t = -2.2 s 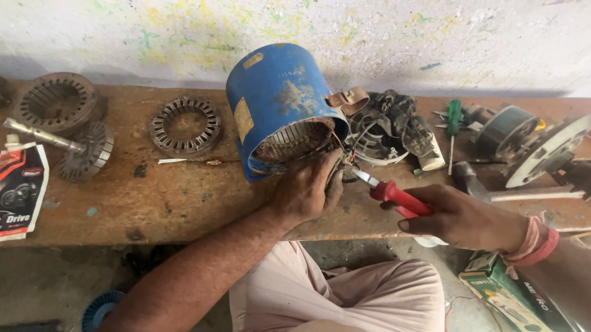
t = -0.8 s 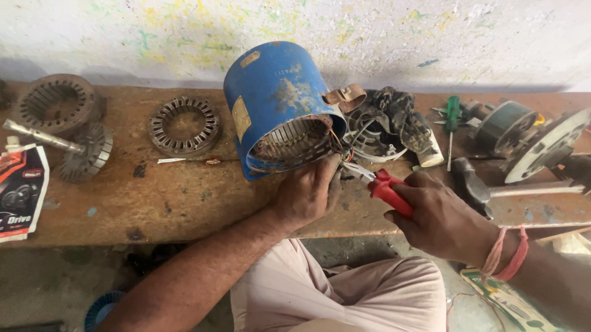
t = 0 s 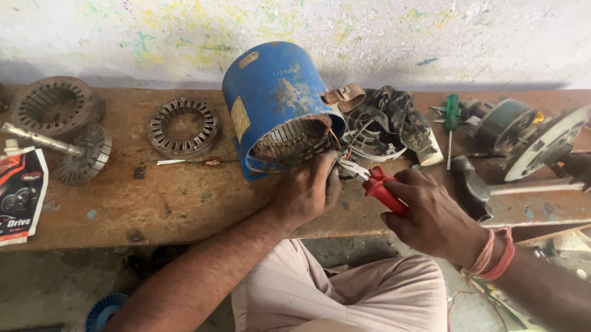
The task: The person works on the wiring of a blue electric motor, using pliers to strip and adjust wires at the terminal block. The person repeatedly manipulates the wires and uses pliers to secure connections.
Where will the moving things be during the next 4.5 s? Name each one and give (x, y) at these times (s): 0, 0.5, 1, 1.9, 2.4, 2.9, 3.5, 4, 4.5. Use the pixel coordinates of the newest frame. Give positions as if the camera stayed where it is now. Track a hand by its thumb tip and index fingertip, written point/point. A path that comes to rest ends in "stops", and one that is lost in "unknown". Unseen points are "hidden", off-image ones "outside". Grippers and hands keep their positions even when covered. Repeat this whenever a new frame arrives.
red-handled pliers: (380, 186) (455, 145) (457, 150) stops
left hand: (336, 173)/(335, 152) (334, 167)/(334, 156) (333, 169)/(334, 155) (342, 178)/(340, 150) (341, 177)/(342, 153) (343, 177)/(342, 150) (346, 183)/(346, 154) (344, 181)/(342, 155) (344, 179)/(343, 155)
right hand: (387, 219)/(378, 190) (453, 173)/(464, 163) (461, 162)/(480, 155) (348, 165)/(349, 151) (349, 168)/(349, 156) (360, 165)/(365, 152) (356, 172)/(356, 165) (353, 173)/(359, 162) (352, 167)/(355, 156)

